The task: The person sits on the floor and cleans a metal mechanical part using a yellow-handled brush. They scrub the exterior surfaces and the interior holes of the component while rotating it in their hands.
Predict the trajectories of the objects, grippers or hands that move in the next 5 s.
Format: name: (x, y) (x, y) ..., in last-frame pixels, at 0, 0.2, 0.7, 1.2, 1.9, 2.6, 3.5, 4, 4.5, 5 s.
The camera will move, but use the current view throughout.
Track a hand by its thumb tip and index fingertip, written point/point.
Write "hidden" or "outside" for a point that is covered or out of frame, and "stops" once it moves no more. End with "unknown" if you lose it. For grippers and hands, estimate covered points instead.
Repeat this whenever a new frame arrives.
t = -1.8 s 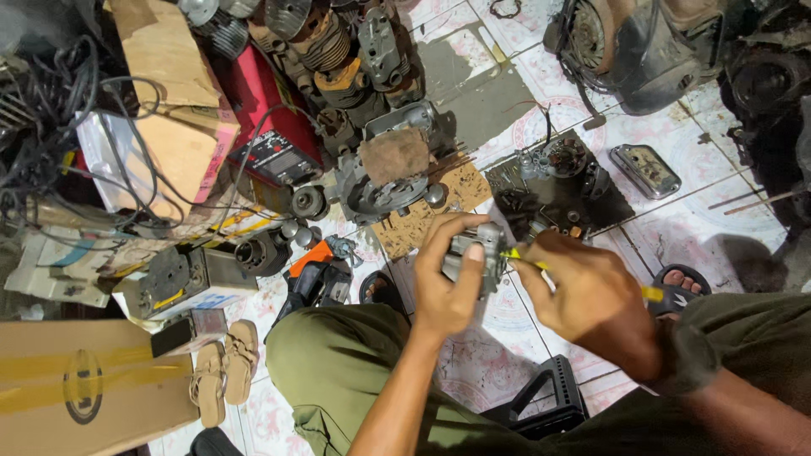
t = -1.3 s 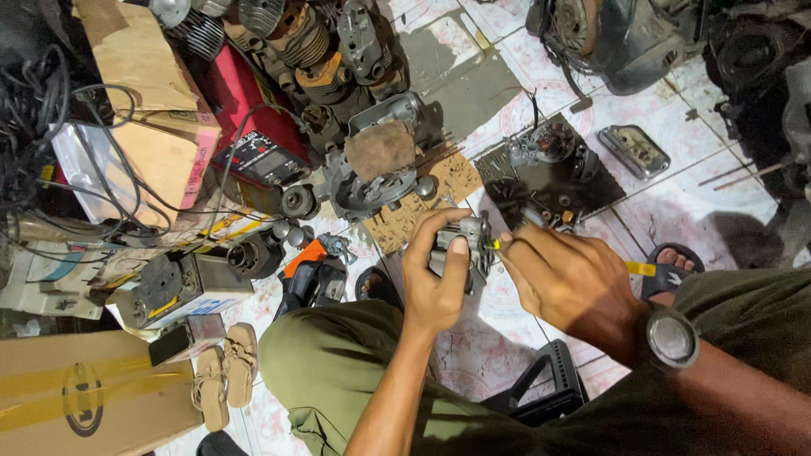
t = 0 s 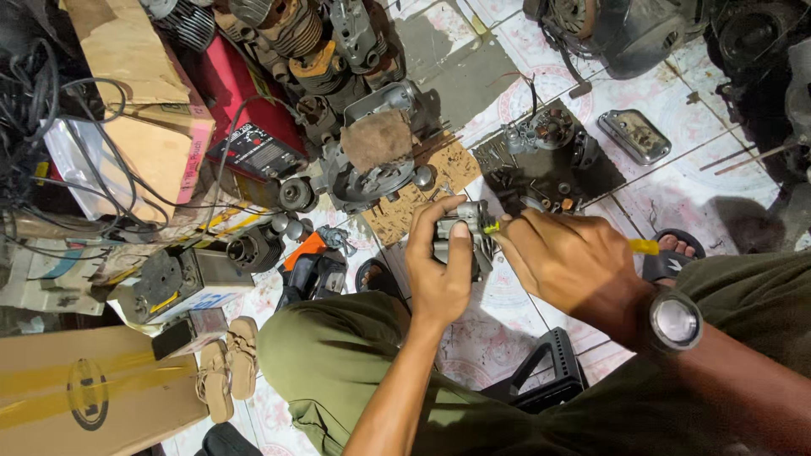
left hand: (456, 232)/(460, 202) (455, 233)/(459, 204) (429, 226)/(454, 216) (432, 226)/(461, 215) (443, 228)/(466, 207) (446, 227)/(475, 212) (419, 231)/(464, 259) (413, 232)/(478, 220) (434, 250)/(468, 219) (418, 244)/(468, 218)
right hand: (506, 234)/(526, 256) (512, 226)/(526, 243) (559, 189)/(563, 186) (537, 224)/(547, 220) (557, 231)/(525, 232) (553, 235)/(531, 235) (576, 163)/(594, 183) (533, 235)/(545, 234) (524, 220)/(535, 228) (545, 211)/(560, 198)

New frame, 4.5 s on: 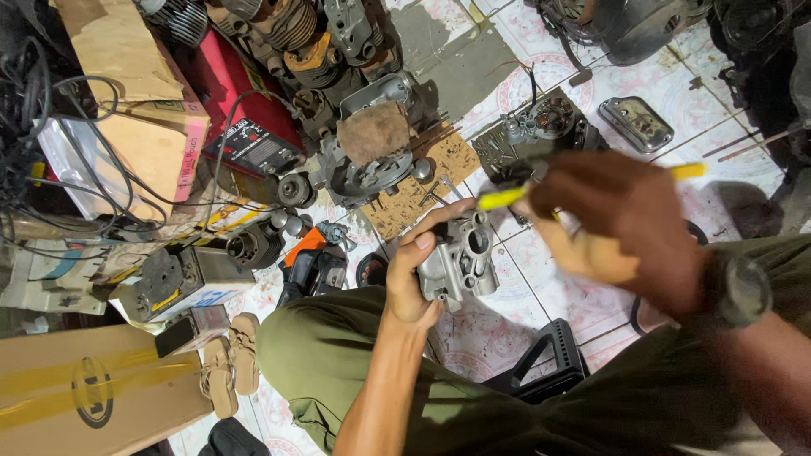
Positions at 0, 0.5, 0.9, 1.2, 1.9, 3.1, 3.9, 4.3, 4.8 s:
left hand: (432, 245)/(467, 212) (416, 239)/(467, 211) (406, 227)/(468, 204) (401, 223)/(470, 213) (460, 246)/(485, 249) (395, 205)/(469, 184) (384, 206)/(443, 166) (381, 202)/(439, 167) (373, 202)/(431, 168)
right hand: (524, 212)/(535, 220) (545, 203)/(560, 190) (539, 217)/(546, 205) (533, 218)/(543, 179) (510, 235)/(516, 208) (551, 167)/(547, 148) (555, 202)/(562, 177) (561, 200)/(572, 173) (558, 203)/(563, 175)

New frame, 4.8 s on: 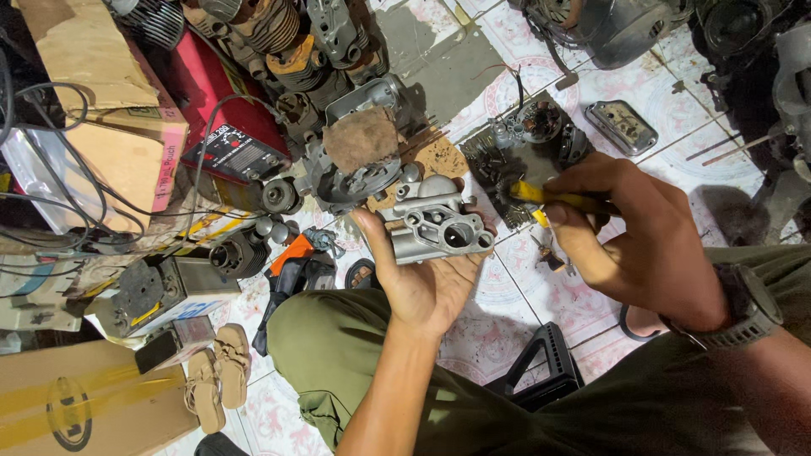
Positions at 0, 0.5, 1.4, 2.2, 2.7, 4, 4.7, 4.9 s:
left hand: (360, 222)/(420, 185) (357, 230)/(434, 192) (375, 245)/(412, 169) (365, 247)/(402, 171) (364, 257)/(409, 173) (383, 252)/(412, 175) (384, 238)/(415, 178) (389, 243)/(416, 172)
right hand: (553, 222)/(559, 194) (533, 240)/(539, 220) (501, 250)/(507, 258) (499, 250)/(511, 266) (529, 231)/(536, 216) (479, 276)/(483, 270) (474, 272)/(477, 281) (469, 271)/(472, 282)

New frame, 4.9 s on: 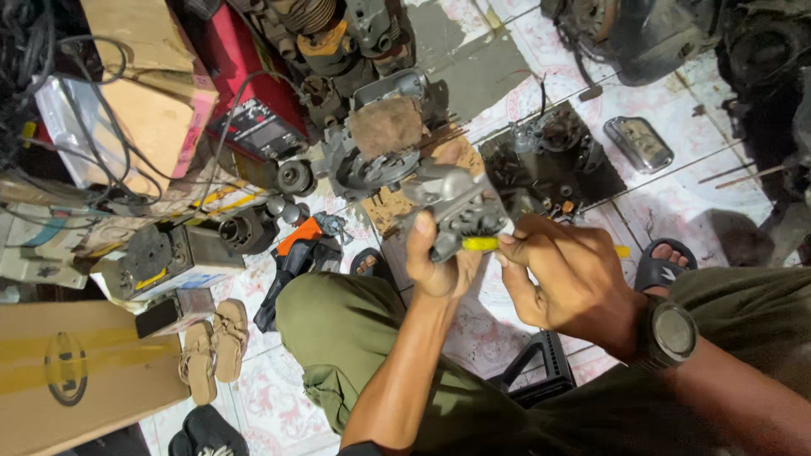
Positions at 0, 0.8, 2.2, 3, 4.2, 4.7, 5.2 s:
left hand: (429, 218)/(459, 155) (419, 218)/(452, 156) (399, 225)/(439, 160) (433, 233)/(459, 165) (450, 228)/(474, 167) (456, 234)/(483, 169) (418, 228)/(464, 164)
right hand: (509, 250)/(510, 261) (515, 250)/(519, 265) (575, 236)/(593, 222) (552, 237)/(553, 243) (555, 222)/(567, 238) (552, 233)/(567, 253) (589, 209)/(601, 202)

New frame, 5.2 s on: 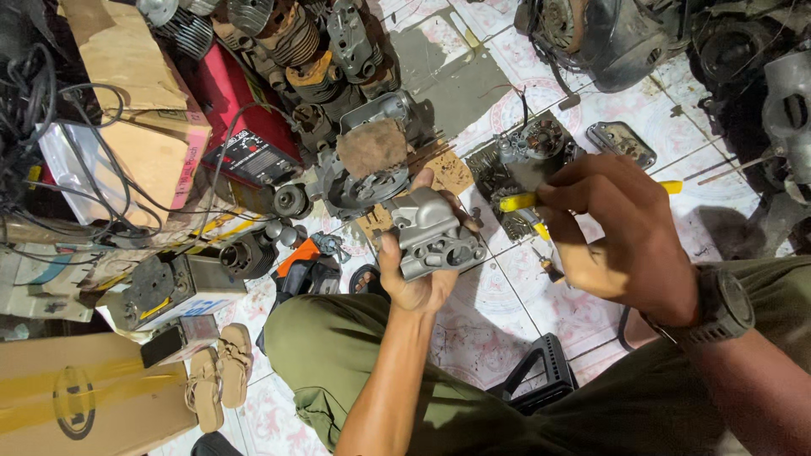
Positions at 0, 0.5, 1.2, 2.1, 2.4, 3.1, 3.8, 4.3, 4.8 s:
left hand: (388, 244)/(431, 179) (408, 250)/(435, 192) (418, 256)/(420, 192) (405, 257)/(425, 190) (426, 256)/(436, 190) (440, 245)/(457, 193) (410, 237)/(445, 196) (443, 235)/(461, 203) (440, 232)/(445, 217)
right hand: (542, 214)/(551, 207) (515, 241)/(529, 243) (507, 251)/(515, 256) (552, 245)/(553, 220) (537, 228)/(541, 224) (511, 233)/(532, 252) (551, 222)/(556, 208) (525, 239)/(533, 248) (524, 236)/(530, 245)

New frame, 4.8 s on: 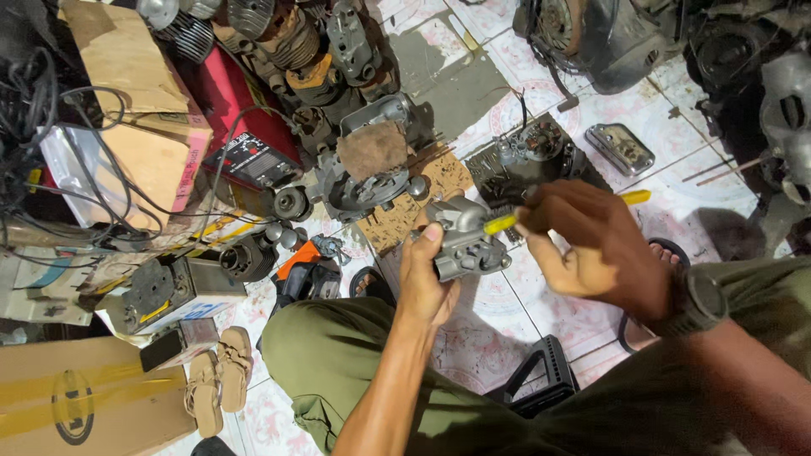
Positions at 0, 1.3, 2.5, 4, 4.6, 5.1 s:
left hand: (439, 233)/(444, 219) (412, 241)/(434, 209) (412, 229)/(425, 187) (368, 223)/(426, 198) (386, 228)/(419, 207) (399, 212)/(430, 202)
right hand: (523, 236)/(529, 245) (551, 220)/(561, 225) (506, 272)/(498, 253) (493, 266)/(496, 267) (475, 257)/(484, 270) (480, 260)/(490, 268)

